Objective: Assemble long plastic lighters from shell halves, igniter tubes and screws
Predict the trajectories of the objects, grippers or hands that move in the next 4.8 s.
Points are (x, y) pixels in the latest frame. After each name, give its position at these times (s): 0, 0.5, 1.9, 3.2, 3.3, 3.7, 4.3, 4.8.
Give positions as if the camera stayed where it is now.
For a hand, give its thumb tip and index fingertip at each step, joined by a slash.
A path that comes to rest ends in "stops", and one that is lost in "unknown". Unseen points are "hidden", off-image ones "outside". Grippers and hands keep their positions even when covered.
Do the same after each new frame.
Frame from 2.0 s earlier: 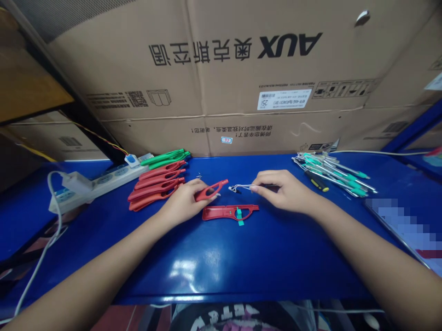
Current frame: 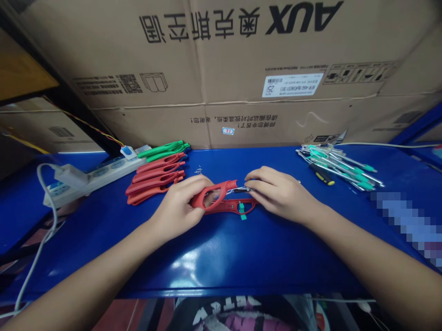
red lighter shell half (cover): (211, 195) (217, 204) (218, 202) (226, 225) (225, 221) (217, 200) (227, 226) (221, 205)
metal igniter tube with white wires: (257, 188) (259, 191) (259, 196) (259, 198) (260, 197) (260, 199) (261, 199) (254, 206)
left hand: (209, 197)/(217, 198) (204, 203)/(221, 202) (224, 206)/(223, 207) (222, 212)/(228, 202) (224, 212)/(230, 201) (232, 207)/(230, 217) (224, 215)/(228, 210) (233, 209)/(232, 217)
right hand: (252, 191)/(246, 191) (250, 194)/(240, 191) (247, 203)/(237, 200) (245, 206)/(240, 201) (245, 206)/(241, 201) (244, 208)/(241, 204) (244, 207)/(239, 202) (241, 214)/(234, 211)

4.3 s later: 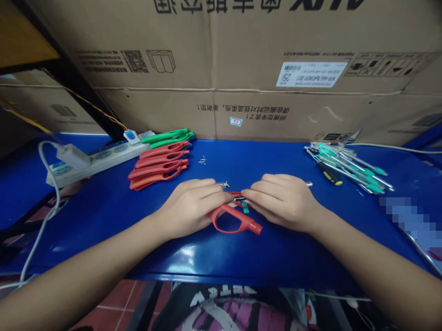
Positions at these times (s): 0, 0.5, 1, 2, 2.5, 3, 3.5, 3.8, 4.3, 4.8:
red lighter shell half (cover): (230, 218) (226, 197) (225, 198) (219, 200) (217, 198) (218, 200) (220, 205) (218, 202) (219, 202) (227, 210)
metal igniter tube with white wires: (267, 193) (260, 200) (260, 201) (260, 198) (260, 198) (261, 198) (263, 201) stops
left hand: (228, 206)/(232, 202) (238, 201)/(236, 210) (238, 208)/(234, 207) (232, 203)/(233, 201) (230, 200)/(234, 196) (230, 200)/(233, 197) (231, 203)/(236, 199) (230, 201)/(236, 198) (231, 203)/(232, 202) (238, 213)/(242, 203)
right hand: (249, 200)/(244, 195) (245, 207)/(239, 203) (244, 206)/(234, 201) (242, 205)/(240, 202) (244, 202)/(242, 198) (245, 200)/(242, 197) (246, 200)/(242, 201) (246, 203)/(243, 200) (244, 204)/(241, 201) (241, 206)/(258, 212)

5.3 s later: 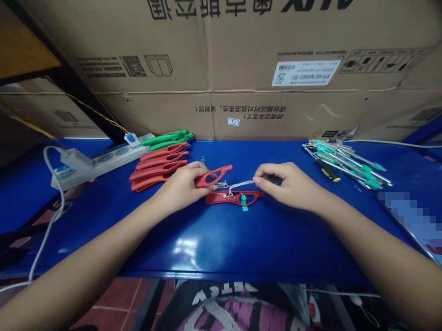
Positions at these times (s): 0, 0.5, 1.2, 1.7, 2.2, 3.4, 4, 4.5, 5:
red lighter shell half (cover): (210, 178) (213, 181) (212, 168) (215, 172) (223, 174) (161, 143) stops
red lighter shell half (base): (233, 198) (233, 198) (233, 198) (233, 198) (233, 198) (163, 147) stops
metal igniter tube with white wires: (269, 178) (257, 193) (254, 188) (250, 191) (337, 131) hidden hidden hidden hidden
green plastic lighter trigger: (244, 202) (244, 202) (239, 193) (237, 200) (323, 136) hidden hidden hidden hidden
red lighter shell half (cover): (158, 170) (158, 170) (158, 170) (158, 170) (158, 170) (158, 170) (158, 170) (163, 166) (244, 200)
red lighter shell half (base): (159, 174) (159, 174) (159, 174) (159, 174) (159, 174) (159, 174) (159, 174) (164, 169) (244, 207)
left hand: (216, 187)/(214, 182) (211, 187)/(213, 188) (232, 184)/(231, 181) (241, 194)/(233, 188) (223, 187)/(229, 165) (164, 147)/(163, 140) (164, 157)/(159, 159) (170, 170)/(167, 173) (243, 210)/(241, 204)
right hand: (253, 181)/(258, 188) (241, 196)/(247, 196) (243, 189)/(243, 192) (237, 196)/(239, 203) (327, 131)/(326, 135) (268, 163)/(270, 165) (259, 172)/(257, 175) (248, 194)/(243, 194) (248, 208)/(251, 210)

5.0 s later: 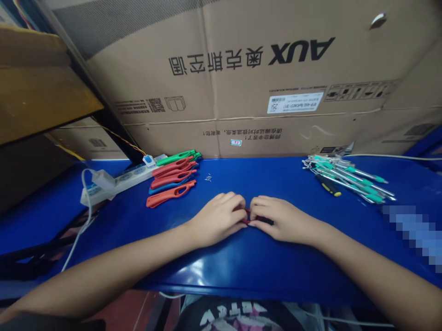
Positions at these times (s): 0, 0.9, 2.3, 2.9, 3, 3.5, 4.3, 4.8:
red lighter shell half (cover): (247, 214) (246, 200) (237, 196) stops
red lighter shell half (base): (247, 221) (248, 219) (235, 213) stops
metal igniter tube with white wires: hidden hidden hidden hidden (346, 168) (345, 167) (312, 167) (278, 196)
left hand: (247, 224)/(245, 218) (238, 205)/(236, 193) (240, 217)/(246, 209) (239, 217)/(245, 209) (239, 217)/(245, 209) (239, 217)/(246, 209) (233, 216)/(240, 212) (232, 210)/(238, 198)
right hand: (252, 222)/(254, 224) (265, 212)/(275, 216) (340, 163)/(342, 160) (333, 175)/(335, 171) (328, 166)/(336, 167) (334, 166)/(334, 166) (296, 165)/(298, 172) (267, 199)/(260, 196)

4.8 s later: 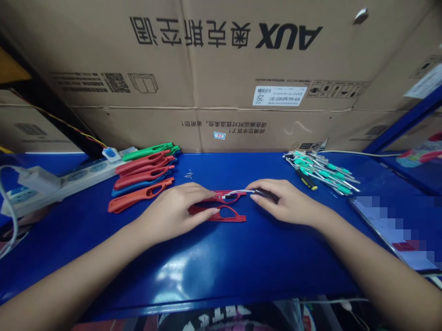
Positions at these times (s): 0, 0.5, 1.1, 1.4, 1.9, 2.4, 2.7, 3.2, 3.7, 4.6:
metal igniter tube with white wires: (264, 194) (256, 202) (253, 211) (255, 211) (254, 205) (253, 205) (253, 206) (254, 207) (254, 210) (254, 215)
left hand: (216, 212)/(222, 198) (222, 203)/(222, 215) (218, 202)/(221, 198) (215, 208)/(224, 202) (212, 205)/(223, 203) (211, 205)/(220, 203) (213, 203)/(219, 201) (217, 200)/(216, 194) (217, 199)/(218, 196) (215, 211)/(221, 210)
right hand: (253, 198)/(246, 194) (249, 206)/(244, 207) (248, 214)/(243, 216) (247, 214)/(248, 215) (246, 209)/(242, 207) (245, 210)/(240, 205) (247, 210)/(234, 206) (247, 211)/(232, 205) (247, 213)/(234, 205) (249, 216)/(249, 219)

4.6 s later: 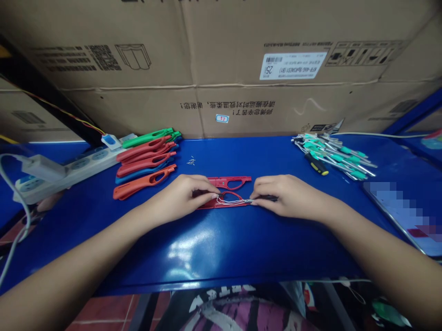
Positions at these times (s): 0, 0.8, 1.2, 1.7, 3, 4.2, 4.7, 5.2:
right hand: (254, 202)/(253, 204) (252, 202)/(259, 208) (253, 201)/(261, 209) (255, 202)/(262, 209) (253, 203)/(262, 209) (237, 209)/(236, 207) (240, 206)/(237, 206) (241, 207)/(237, 207)

